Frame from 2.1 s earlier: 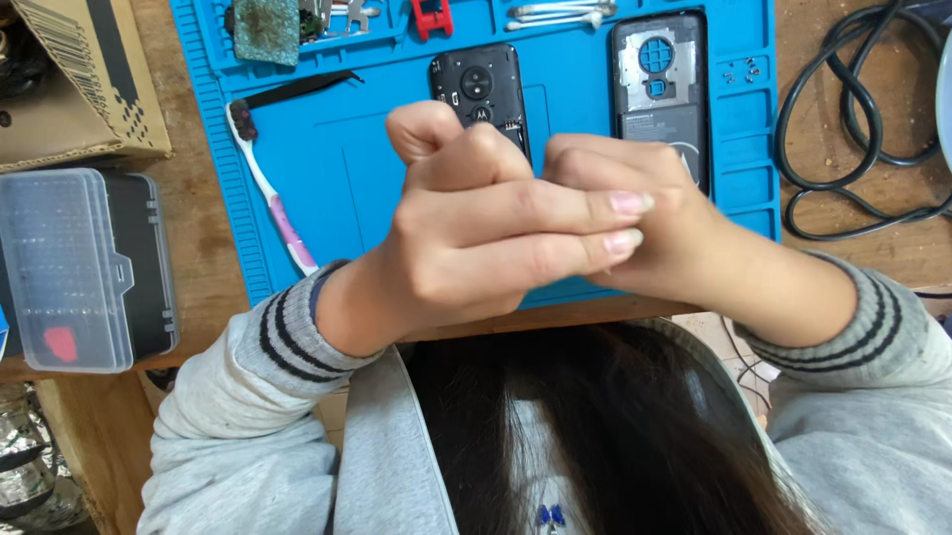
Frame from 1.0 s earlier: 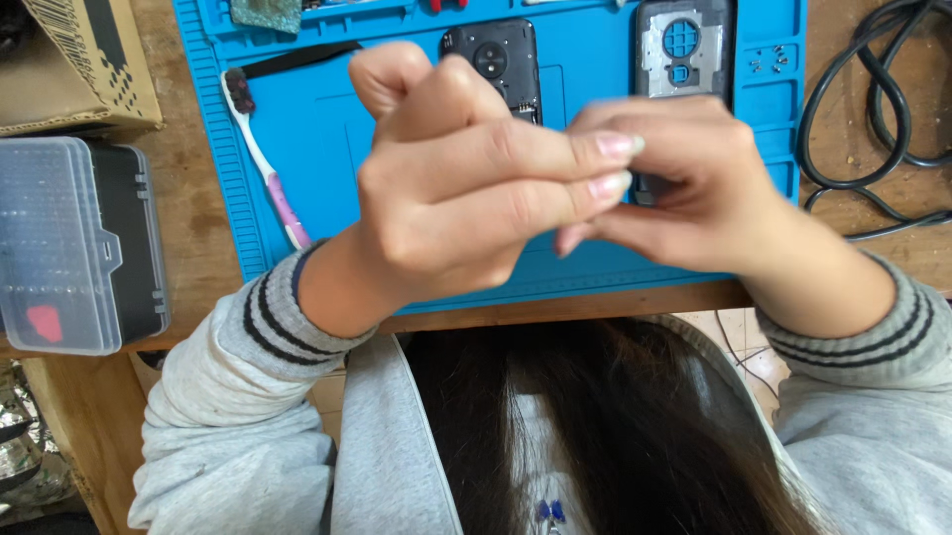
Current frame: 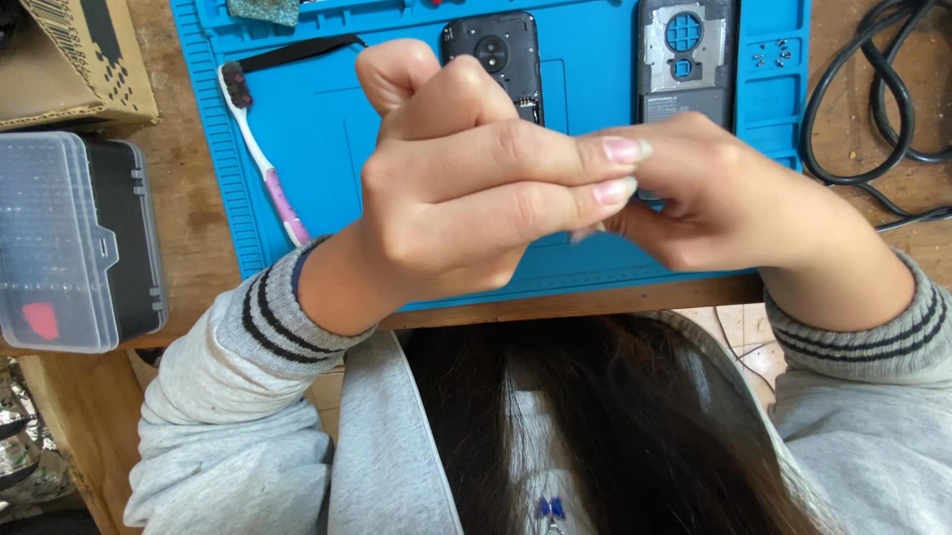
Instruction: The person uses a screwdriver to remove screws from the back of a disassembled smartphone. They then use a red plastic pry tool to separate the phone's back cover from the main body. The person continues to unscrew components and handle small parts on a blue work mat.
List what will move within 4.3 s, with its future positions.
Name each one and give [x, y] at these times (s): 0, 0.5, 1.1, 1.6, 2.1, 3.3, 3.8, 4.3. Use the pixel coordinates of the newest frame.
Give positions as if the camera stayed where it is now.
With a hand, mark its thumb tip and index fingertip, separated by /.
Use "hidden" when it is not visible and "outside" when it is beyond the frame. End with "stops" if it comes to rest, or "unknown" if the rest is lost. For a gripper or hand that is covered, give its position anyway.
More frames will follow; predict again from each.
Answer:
red and black precision screwdriver: hidden hidden hidden hidden hidden [617, 113] [618, 169] [618, 169]
left hand: [562, 175]/[630, 187] [583, 170]/[631, 178] [571, 173]/[636, 191] [585, 170]/[643, 187] [585, 181]/[645, 190] unknown
right hand: [589, 202]/[578, 212] [581, 164]/[597, 162] [606, 174]/[600, 195] [584, 171]/[607, 192] [543, 225]/[640, 163] [569, 57]/[590, 9] [554, 88]/[568, 17] [567, 65]/[574, 22]

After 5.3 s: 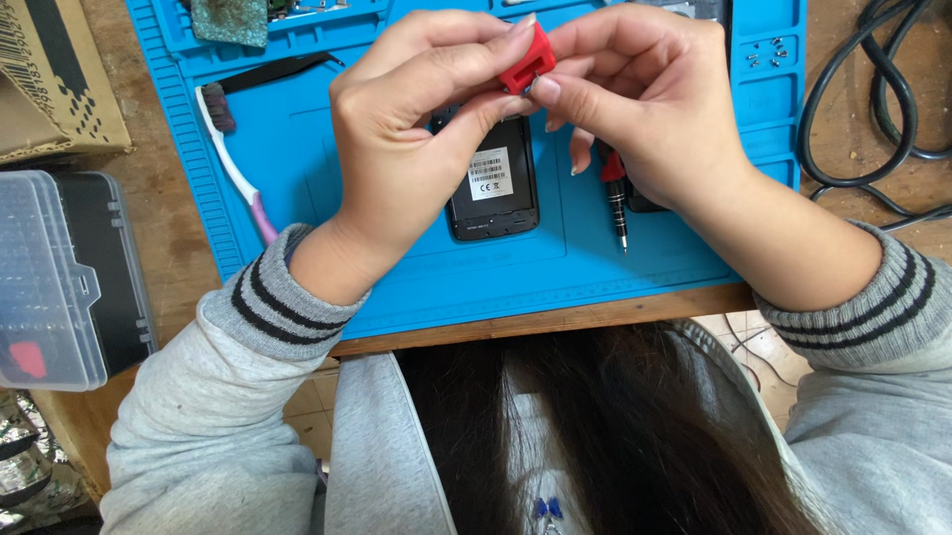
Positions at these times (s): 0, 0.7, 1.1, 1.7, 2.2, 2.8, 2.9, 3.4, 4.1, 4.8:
red plastic magnetizer block: [525, 61] [519, 56] [522, 66] [521, 75] [519, 71] [521, 65] [526, 56] [528, 73] [534, 78] [537, 88]
tiny metal screw: hidden [535, 74] [536, 84] [535, 108] hidden hidden hidden hidden hidden hidden
left hand: [533, 87]/[524, 33] [532, 106]/[504, 19] [534, 110]/[512, 25] [533, 118]/[517, 40] [534, 115]/[515, 34] [529, 108]/[512, 29] [529, 103]/[515, 22] [535, 119]/[514, 22] [538, 124]/[520, 24] [541, 131]/[528, 36]
right hand: [536, 92]/[536, 55] [545, 73]/[583, 59] [561, 91]/[556, 100] [555, 91]/[544, 104] [556, 84]/[546, 97] [545, 82]/[550, 91] [547, 79]/[550, 83] [551, 100]/[550, 117] [561, 99]/[555, 122] [566, 113]/[558, 136]

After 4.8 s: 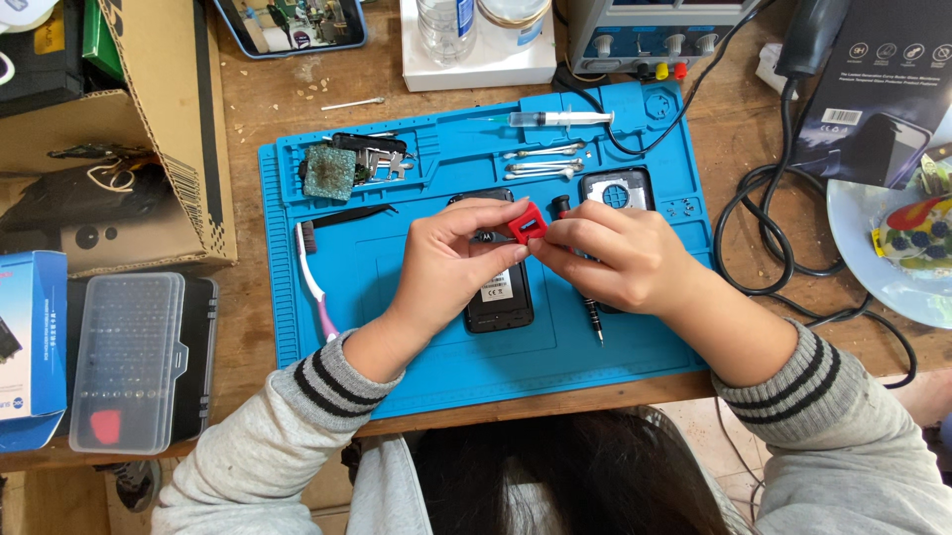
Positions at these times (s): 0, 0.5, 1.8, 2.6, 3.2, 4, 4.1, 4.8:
red plastic magnetizer block: [527, 224] [526, 223] [524, 226] [523, 230] [522, 231] [456, 160] stops
left hand: [531, 253]/[521, 200] [530, 252]/[518, 196] [532, 261]/[524, 200] [529, 259]/[525, 205] [529, 259]/[525, 206] [455, 177]/[465, 138] [448, 177]/[460, 137] [519, 220]/[523, 226]
right hand: [545, 239]/[541, 252] [544, 237]/[540, 249] [543, 245]/[536, 251] [541, 244]/[539, 257] [539, 242]/[537, 256] [535, 221]/[542, 221] [533, 221]/[538, 218] [529, 227]/[528, 233]

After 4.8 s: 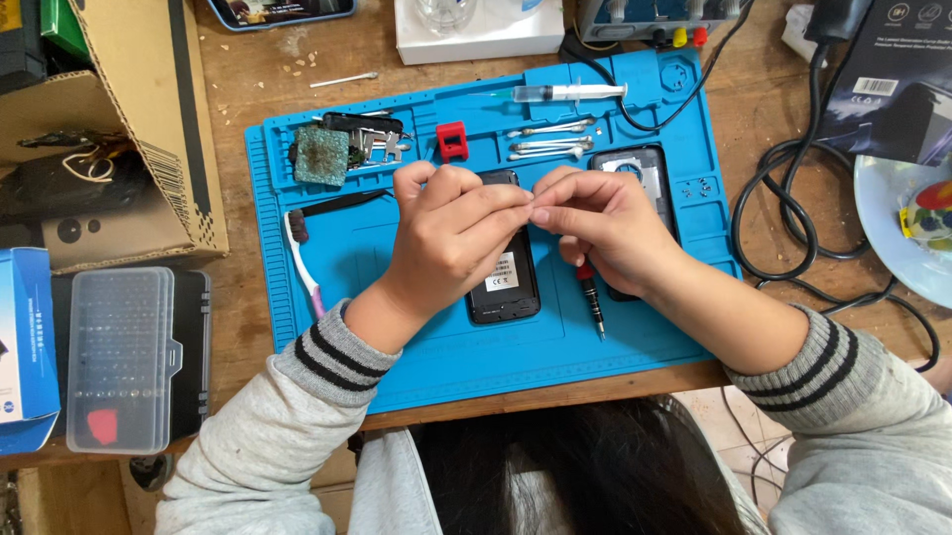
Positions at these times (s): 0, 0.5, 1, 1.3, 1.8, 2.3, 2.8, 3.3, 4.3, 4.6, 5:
red and black precision screwdriver: [585, 272] [578, 255] [666, 180] [671, 251] [688, 261] [687, 269] [678, 303] [631, 325] [592, 309] hidden hidden
tiny metal screw: [531, 207] [523, 205] [515, 204] [510, 203] [518, 224] [518, 228] [509, 256] [526, 295] hidden hidden hidden
left hand: [524, 208]/[529, 215] [517, 198]/[510, 205] [497, 206]/[489, 197] [507, 218]/[499, 210] [515, 225]/[506, 220] [520, 230]/[510, 224] [551, 285]/[534, 212] [449, 220]/[451, 166] [491, 225]/[501, 185] [531, 299]/[581, 295] [562, 305]/[565, 289]
right hand: [535, 214]/[533, 220] [561, 244]/[569, 175] [717, 188]/[705, 166] [731, 292]/[728, 247] [759, 301]/[747, 256] [737, 317]/[739, 272] [719, 363]/[723, 302] [634, 357]/[637, 313] [563, 320]/[588, 309] [557, 268]/[584, 296] [559, 294]/[558, 291]

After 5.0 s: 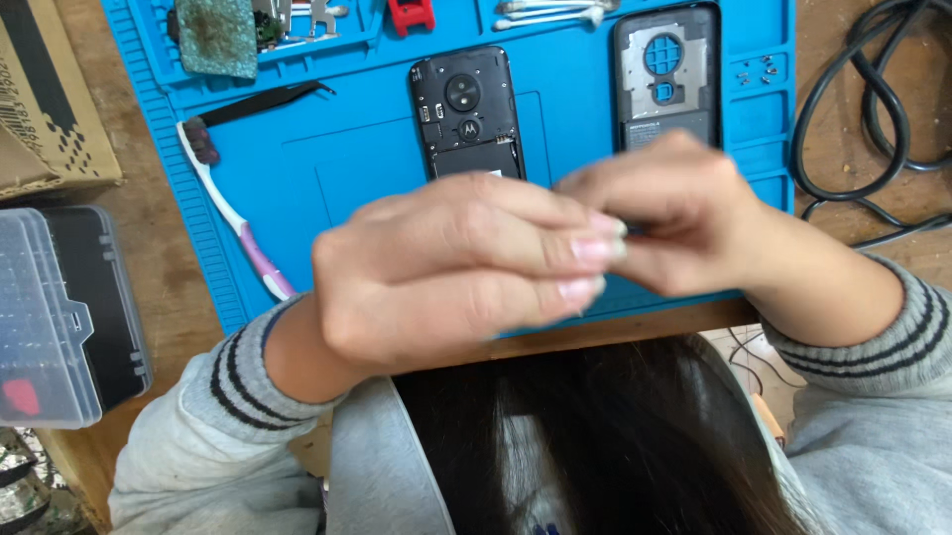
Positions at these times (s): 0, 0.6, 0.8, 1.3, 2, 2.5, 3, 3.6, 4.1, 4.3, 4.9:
left hand: [580, 301]/[586, 277] [596, 340]/[632, 317] [616, 336]/[622, 328] [585, 341]/[602, 326] [570, 329]/[582, 301] [580, 342]/[586, 329] [561, 353]/[580, 346] [574, 338]/[573, 331] [572, 343]/[581, 347] [567, 341]/[578, 338] [556, 358]/[575, 343]
right hand: [569, 253]/[567, 244] [570, 319]/[551, 273] [584, 271]/[617, 276] [563, 287]/[559, 230] [524, 306]/[572, 202] [553, 308]/[565, 277] [575, 256]/[571, 267] [536, 329]/[593, 254] [560, 288]/[567, 278] [530, 306]/[567, 242] [567, 280]/[575, 276]

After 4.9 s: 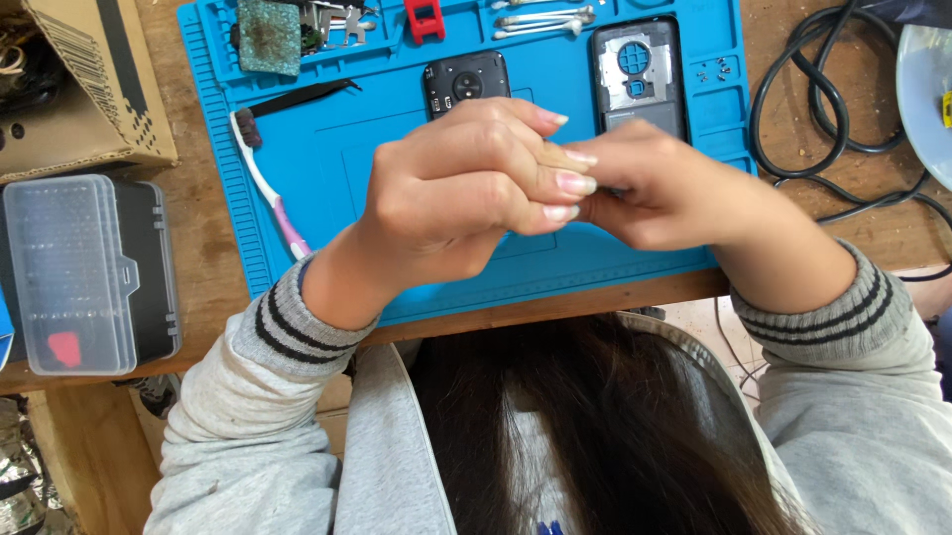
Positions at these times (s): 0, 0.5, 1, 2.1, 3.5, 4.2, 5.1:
red and black precision screwdriver: hidden hidden hidden [585, 137] [548, 178] [549, 150] [721, 232]
left hand: [537, 209]/[556, 225] [541, 225]/[558, 230] [541, 227]/[555, 226] [470, 69]/[477, 10] [426, 23]/[417, 30] [475, 51]/[439, 44] [478, 132]/[467, 97]
right hand: [555, 216]/[562, 211] [538, 242]/[580, 177] [519, 262]/[554, 188] [538, 140]/[577, 12] [525, 145]/[528, 93] [542, 135]/[532, 55] [686, 259]/[650, 176]

